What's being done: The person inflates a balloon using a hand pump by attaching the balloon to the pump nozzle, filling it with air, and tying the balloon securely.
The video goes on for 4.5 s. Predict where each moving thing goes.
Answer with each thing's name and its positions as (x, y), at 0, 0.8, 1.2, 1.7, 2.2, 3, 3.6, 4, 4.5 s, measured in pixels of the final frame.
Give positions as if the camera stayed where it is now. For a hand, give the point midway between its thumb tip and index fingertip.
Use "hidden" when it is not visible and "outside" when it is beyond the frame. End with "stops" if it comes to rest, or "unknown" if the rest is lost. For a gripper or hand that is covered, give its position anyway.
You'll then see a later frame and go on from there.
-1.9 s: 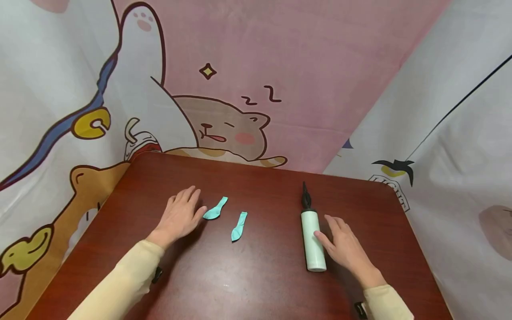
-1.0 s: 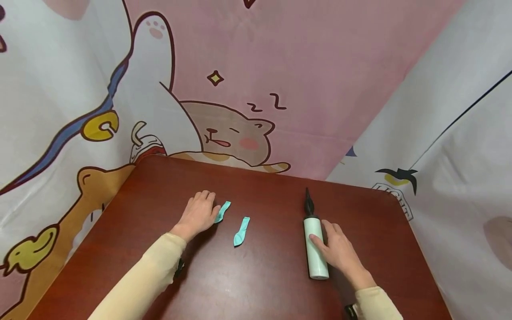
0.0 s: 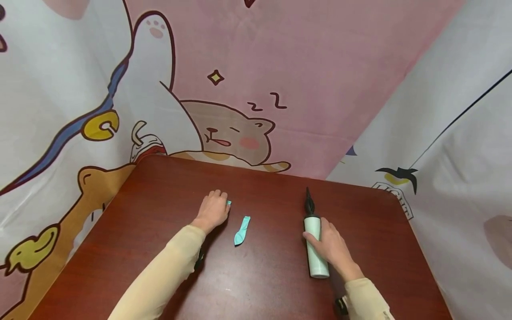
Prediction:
light turquoise balloon: (229, 204) (232, 204) (233, 204) (234, 197) (233, 188) (240, 183) (243, 190) (242, 184) (240, 175)
mint and black hand pump: (314, 240) (313, 241) (311, 242) (309, 241) (299, 240) (285, 240) (285, 242) (282, 240) (278, 239)
left hand: (232, 204) (234, 205) (233, 207) (236, 200) (236, 195) (243, 192) (249, 193) (252, 194) (254, 190)
right hand: (321, 226) (319, 227) (317, 227) (313, 226) (300, 227) (283, 231) (283, 232) (280, 228) (278, 226)

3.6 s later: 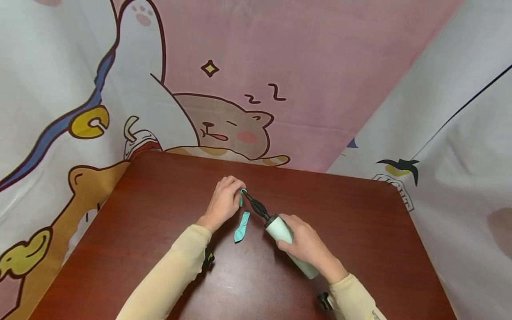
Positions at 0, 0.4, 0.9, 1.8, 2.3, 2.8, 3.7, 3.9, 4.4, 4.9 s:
light turquoise balloon: (242, 196) (242, 188) (242, 179) (236, 175) (237, 175) (238, 177) (237, 174) (236, 172) (242, 173) (236, 175)
mint and black hand pump: (286, 239) (283, 238) (279, 236) (272, 236) stops
left hand: (248, 190) (251, 191) (253, 186) (254, 179) (257, 181) (257, 183) (255, 178) (251, 177) (251, 180) (255, 177)
right hand: (284, 229) (281, 226) (279, 223) (272, 223) stops

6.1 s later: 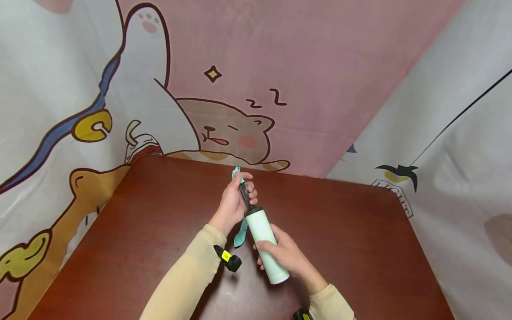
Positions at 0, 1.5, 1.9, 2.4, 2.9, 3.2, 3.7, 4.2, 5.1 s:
light turquoise balloon: (236, 172) (205, 147) (225, 145) (227, 165) (213, 141) (202, 140) (224, 146) (205, 140) (215, 148)
mint and black hand pump: (264, 238) (266, 247) (264, 239) (258, 229) (264, 244) (267, 251) (256, 226) (265, 247) (256, 238)
left hand: (250, 174) (220, 155) (235, 162) (241, 168) (226, 157) (219, 154) (236, 165) (219, 155) (226, 164)
right hand: (262, 239) (266, 250) (261, 238) (256, 228) (264, 245) (268, 251) (253, 223) (265, 247) (254, 236)

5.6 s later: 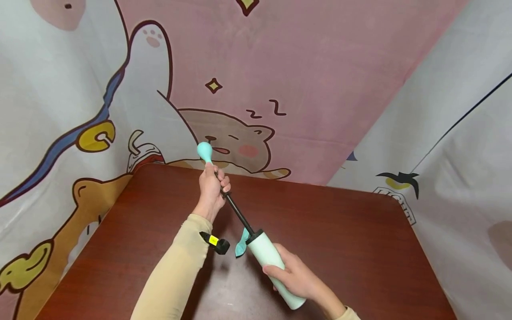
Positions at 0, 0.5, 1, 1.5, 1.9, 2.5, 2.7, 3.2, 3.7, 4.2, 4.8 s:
light turquoise balloon: (205, 151) (233, 157) (212, 154) (215, 155) (217, 156) (198, 147) (212, 153) (201, 152) (207, 149) (213, 155) (203, 149)
mint and black hand pump: (269, 259) (263, 236) (266, 255) (265, 252) (253, 234) (266, 251) (258, 241) (262, 248) (266, 248) (257, 238) (265, 247)
left hand: (217, 165) (240, 176) (226, 171) (228, 172) (230, 173) (210, 164) (226, 172) (217, 169) (222, 168) (226, 173) (219, 169)
right hand: (270, 260) (260, 235) (265, 253) (262, 248) (254, 233) (265, 250) (259, 237) (261, 247) (264, 245) (256, 237) (264, 245)

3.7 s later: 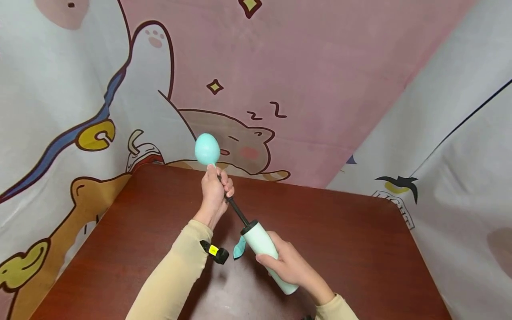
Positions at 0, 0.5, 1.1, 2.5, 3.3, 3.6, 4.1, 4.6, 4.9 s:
light turquoise balloon: (207, 149) (213, 156) (203, 150) (219, 156) (191, 147) (217, 159) (200, 153) (200, 155) (216, 165)
mint and black hand pump: (265, 250) (256, 239) (264, 249) (262, 239) (272, 258) (264, 246) (265, 251) (265, 254) (258, 246)
left hand: (222, 169) (226, 174) (219, 170) (232, 179) (211, 169) (231, 182) (216, 175) (218, 177) (232, 189)
right hand: (263, 247) (255, 239) (263, 246) (261, 237) (272, 257) (262, 243) (264, 250) (265, 252) (258, 243)

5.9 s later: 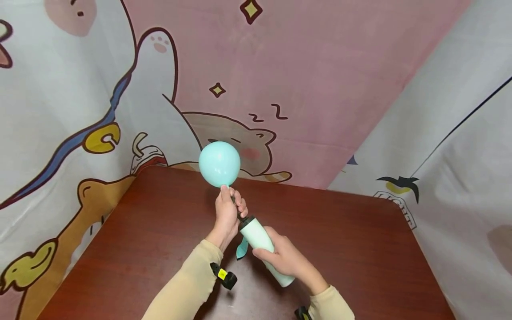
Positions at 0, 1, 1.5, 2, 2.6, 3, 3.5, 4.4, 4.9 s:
light turquoise balloon: (219, 164) (207, 161) (197, 162) (190, 157) (213, 165) (183, 153) (209, 159) (191, 154) (222, 161)
mint and black hand pump: (262, 244) (266, 251) (265, 253) (270, 259) (260, 247) (271, 259) (266, 254) (273, 264) (266, 248)
left hand: (233, 190) (224, 185) (218, 185) (207, 180) (230, 191) (203, 176) (227, 186) (210, 179) (238, 192)
right hand: (261, 243) (263, 249) (265, 253) (270, 260) (259, 245) (272, 261) (264, 252) (273, 263) (263, 246)

